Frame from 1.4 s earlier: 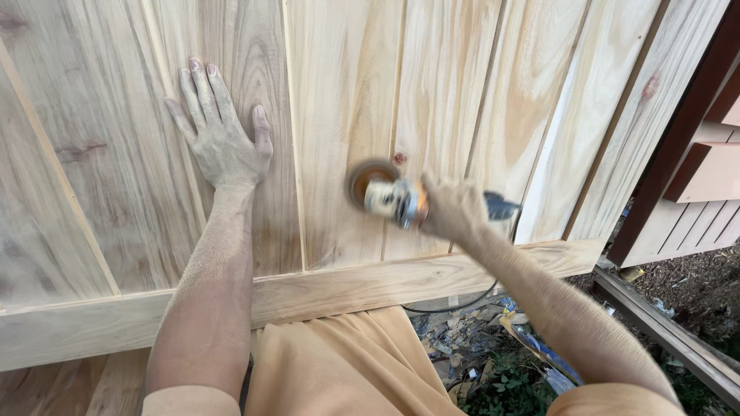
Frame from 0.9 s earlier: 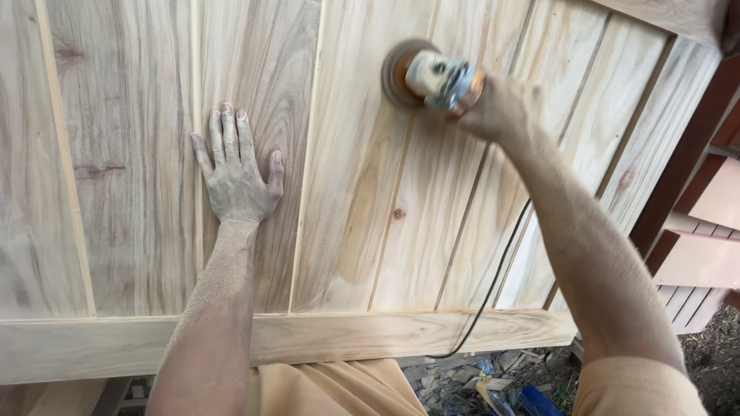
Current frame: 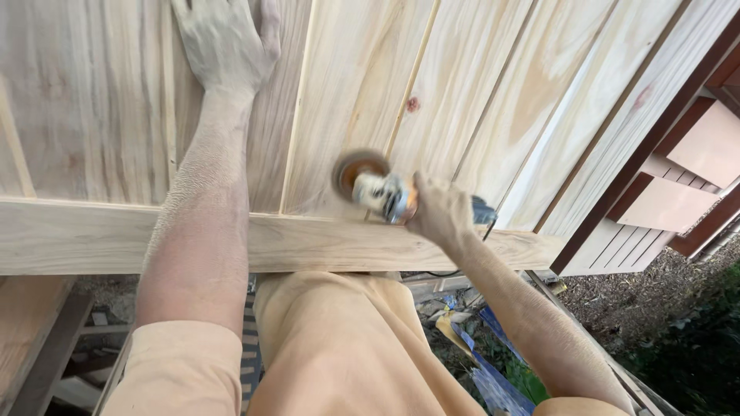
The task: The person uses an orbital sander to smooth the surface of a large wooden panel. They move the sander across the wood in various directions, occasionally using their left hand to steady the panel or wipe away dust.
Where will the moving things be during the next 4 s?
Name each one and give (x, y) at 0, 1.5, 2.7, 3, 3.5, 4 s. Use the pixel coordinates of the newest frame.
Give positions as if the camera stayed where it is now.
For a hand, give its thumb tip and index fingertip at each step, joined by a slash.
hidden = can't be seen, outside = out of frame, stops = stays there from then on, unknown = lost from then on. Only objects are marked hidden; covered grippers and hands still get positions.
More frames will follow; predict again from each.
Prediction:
orange and gray corded sander: (409, 200) (411, 189) (325, 242) (252, 249) (304, 265) (360, 244)
left hand: (262, 1)/outside (286, 168)/(287, 159) (304, 253)/(306, 246) (220, 264)/(235, 250) (288, 272)/(285, 265) (343, 251)/(342, 257)
right hand: (413, 213)/(423, 180) (404, 197)/(425, 168) (299, 257)/(310, 221) (223, 267)/(239, 227) (271, 280)/(278, 242) (331, 253)/(341, 231)

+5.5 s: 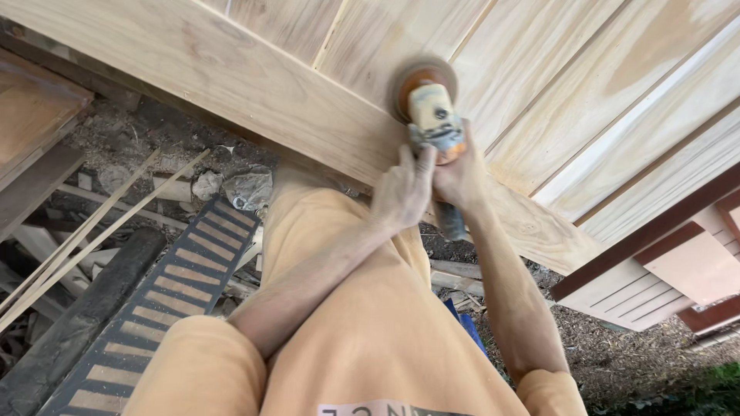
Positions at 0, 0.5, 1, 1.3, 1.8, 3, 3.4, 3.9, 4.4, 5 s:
orange and gray corded sander: (444, 150) (439, 139) (372, 108) (337, 115) (535, 132) (501, 153) (628, 61) outside (534, 104) outside
left hand: (430, 149)/(419, 151) (425, 137)/(410, 152) (347, 98)/(342, 94) (317, 119)/(325, 105) (529, 139)/(501, 158) outside outside outside unknown
right hand: (410, 148)/(438, 123) (409, 139)/(433, 114) (339, 114)/(366, 76) (320, 135)/(350, 87) (508, 146)/(535, 108) (481, 166)/(504, 123) (586, 74)/(628, 31) outside (504, 117)/(540, 78) outside

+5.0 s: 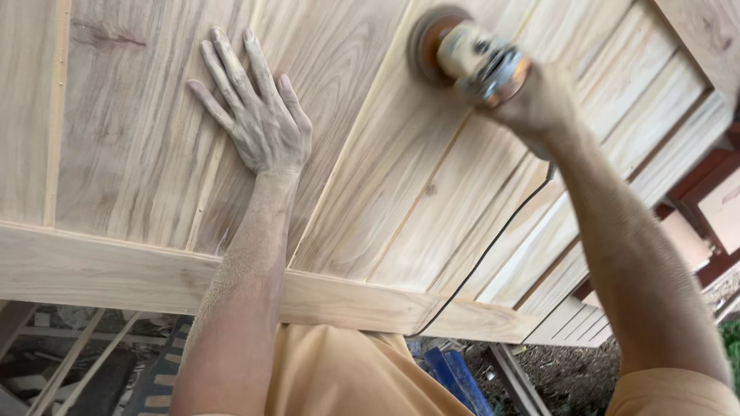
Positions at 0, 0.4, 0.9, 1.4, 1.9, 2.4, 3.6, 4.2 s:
orange and gray corded sander: (509, 83) (503, 37) (379, 259) (537, 28) (457, 133) (493, 66) outside (682, 32)
left hand: (280, 75)/(246, 36) (277, 52)/(241, 17) (291, 59)/(268, 15) (297, 69)/(274, 17) (283, 55)/(258, 3) (289, 59)/(259, 4) (305, 51)/outside (308, 53)/outside
right hand: (469, 101)/(495, 63) (498, 33)/(505, 20) (370, 270)/(386, 233) (494, 62)/(527, 34) (442, 153)/(459, 117) (476, 70)/(490, 76) outside (645, 27)/(663, 26)

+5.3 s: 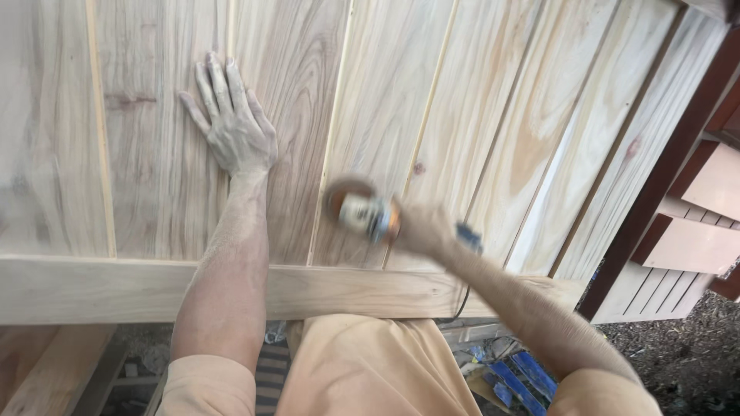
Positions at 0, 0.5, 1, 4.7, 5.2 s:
orange and gray corded sander: (394, 221) (501, 55) (405, 266) (372, 233) (366, 215)
left hand: (248, 93)/(230, 61) (267, 88)/(230, 62) (301, 142)/(276, 99) unknown
right hand: (390, 239)/(397, 201) (431, 58)/(449, 45) (402, 276)/(413, 246) (365, 244)/(378, 214) (365, 232)/(379, 203)

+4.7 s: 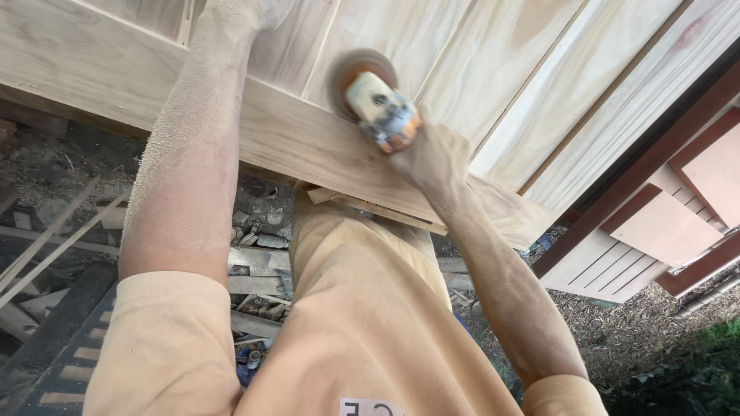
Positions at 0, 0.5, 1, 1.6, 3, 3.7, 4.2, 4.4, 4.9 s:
orange and gray corded sander: (401, 138) (406, 111) (389, 133) (483, 49) (242, 97) (333, 291) (347, 201) (417, 93) (435, 93)
right hand: (388, 146)/(419, 118) (395, 132)/(427, 104) (378, 145)/(411, 118) (445, 82)/(490, 40) (223, 125)/(253, 104) (337, 338)/(329, 304) (381, 275)/(382, 240) (441, 202)/(450, 182) (443, 200)/(449, 190)

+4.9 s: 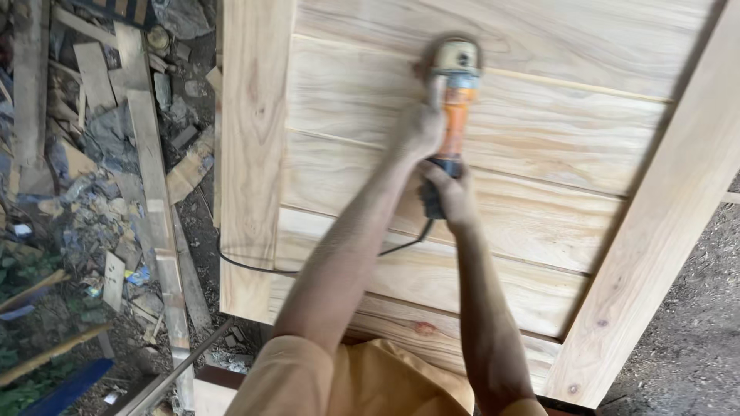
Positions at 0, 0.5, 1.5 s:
orange and gray corded sander: (453, 122) (374, 105) (448, 115)
left hand: (440, 84)/(428, 93) (341, 63)/(358, 84) (445, 85)/(434, 87)
right hand: (424, 163)/(425, 164) (360, 152)/(369, 143) (411, 163)/(412, 171)

